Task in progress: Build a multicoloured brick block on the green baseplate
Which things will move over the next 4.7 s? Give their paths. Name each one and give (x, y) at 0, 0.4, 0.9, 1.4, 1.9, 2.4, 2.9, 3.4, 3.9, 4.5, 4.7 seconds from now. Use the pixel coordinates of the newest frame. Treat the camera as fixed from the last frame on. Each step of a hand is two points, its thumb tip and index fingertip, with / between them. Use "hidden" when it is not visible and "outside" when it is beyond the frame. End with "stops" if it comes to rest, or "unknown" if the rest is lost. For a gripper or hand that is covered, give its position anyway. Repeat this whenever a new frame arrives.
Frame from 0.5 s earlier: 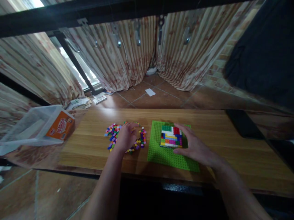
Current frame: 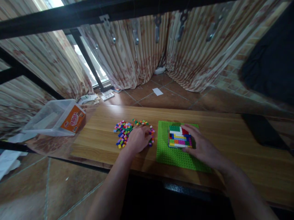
small dark blue brick: hidden hidden hidden (173, 132) (183, 132) (180, 133) (181, 134) hidden hidden (184, 135) (184, 135)
left hand: (149, 135)/(150, 136) (145, 134)/(148, 136) (148, 134)/(150, 135) (173, 133)/(176, 134) (184, 135)/(188, 134) (177, 136)/(182, 136) (179, 139)/(184, 137) (180, 139)/(184, 137) (179, 139)/(182, 137) (149, 146)/(154, 149) (149, 145)/(153, 149)
right hand: (184, 147)/(181, 127) (184, 147)/(181, 128) (184, 147)/(180, 127) (185, 143)/(184, 126) (188, 133)/(184, 133) (185, 133)/(182, 135) (190, 130)/(187, 129) (185, 131)/(185, 126) (184, 131)/(183, 126) (197, 127)/(194, 125) (196, 128)/(194, 125)

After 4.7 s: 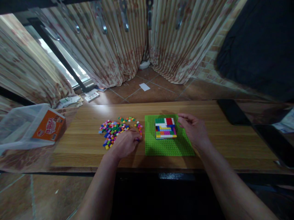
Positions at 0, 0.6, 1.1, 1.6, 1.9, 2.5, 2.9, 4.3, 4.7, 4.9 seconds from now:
small purple-blue brick: (138, 141) (159, 127) (167, 125) hidden hidden hidden (166, 126) stops
left hand: (137, 141)/(140, 145) (159, 127)/(162, 129) (167, 127)/(168, 126) (163, 127)/(164, 120) (164, 127)/(165, 121) (163, 128)/(165, 121) (132, 127)/(134, 124) (160, 127)/(161, 128) (164, 126)/(164, 127) (162, 126)/(163, 126)
right hand: (178, 118)/(176, 116) (176, 118)/(174, 116) (174, 120)/(172, 118) (168, 122)/(169, 116) (166, 123)/(168, 117) (166, 124)/(167, 117) (174, 117)/(173, 116) (174, 117)/(173, 117) (174, 118)/(172, 117) (169, 120)/(170, 116)

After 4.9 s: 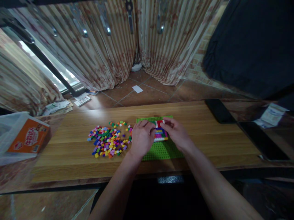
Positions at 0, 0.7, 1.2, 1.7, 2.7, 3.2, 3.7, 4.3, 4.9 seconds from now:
left hand: (154, 129)/(155, 129) (153, 130)/(154, 127) (120, 129)/(124, 130) (121, 138)/(126, 139) (153, 130)/(154, 130) (151, 130)/(153, 131) (152, 129)/(153, 132) (151, 129)/(153, 132) (125, 126)/(129, 126)
right hand: (160, 123)/(161, 119) (157, 126)/(160, 119) (156, 127)/(158, 120) (162, 121)/(163, 118) (160, 123)/(161, 120) (160, 123)/(161, 120) (156, 125)/(159, 119) (154, 126)/(159, 118) (161, 122)/(162, 118)

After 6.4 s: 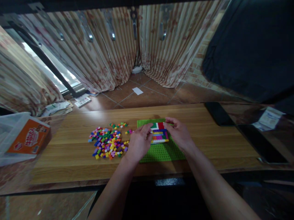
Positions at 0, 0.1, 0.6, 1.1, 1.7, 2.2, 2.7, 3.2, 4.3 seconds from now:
left hand: (151, 134)/(154, 125) (152, 133)/(155, 125) (151, 132)/(154, 123) (150, 131)/(152, 121) (144, 132)/(146, 123) (107, 134)/(112, 131) (117, 135)/(120, 134) (116, 135)/(119, 136) (147, 133)/(148, 132)
right hand: (164, 123)/(164, 119) (164, 123)/(163, 119) (162, 125)/(163, 119) (154, 129)/(160, 117) (153, 129)/(159, 118) (164, 122)/(166, 117) (161, 124)/(163, 120) (162, 123)/(162, 120) (164, 122)/(163, 119)

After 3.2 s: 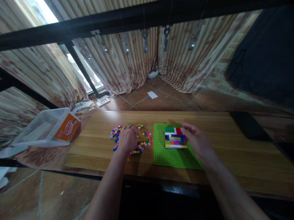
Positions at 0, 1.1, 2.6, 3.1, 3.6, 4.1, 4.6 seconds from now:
left hand: (134, 134)/(137, 135) (165, 135)/(166, 135) (163, 136)/(165, 131) (150, 132)/(152, 129) (137, 128)/(139, 126) (140, 130)/(142, 131) (161, 141)/(159, 141)
right hand: (181, 128)/(181, 125) (183, 127)/(182, 124) (169, 133)/(177, 124) unknown

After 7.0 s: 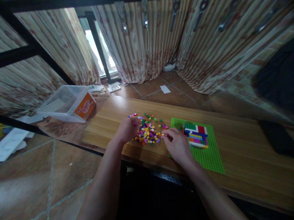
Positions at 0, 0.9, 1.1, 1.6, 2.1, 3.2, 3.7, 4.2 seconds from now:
small orange brick: (163, 134) (155, 138) (155, 138) (159, 136) (161, 135) (219, 130) (208, 135) (208, 136)
tiny toy brick: hidden hidden hidden hidden (140, 122) (179, 130) (184, 132) (187, 134)
left hand: (137, 127)/(141, 127) (132, 130)/(136, 128) (136, 131)/(138, 129) (137, 128)/(138, 128) (140, 124)/(140, 125) (182, 132)/(181, 133) (184, 135)/(184, 135) (187, 136)/(188, 136)
right hand: (164, 136)/(160, 135) (157, 140)/(153, 140) (157, 139)/(153, 140) (160, 138)/(157, 139) (163, 137)/(159, 139) (218, 131)/(216, 130) (210, 137)/(206, 137) (211, 138)/(207, 139)

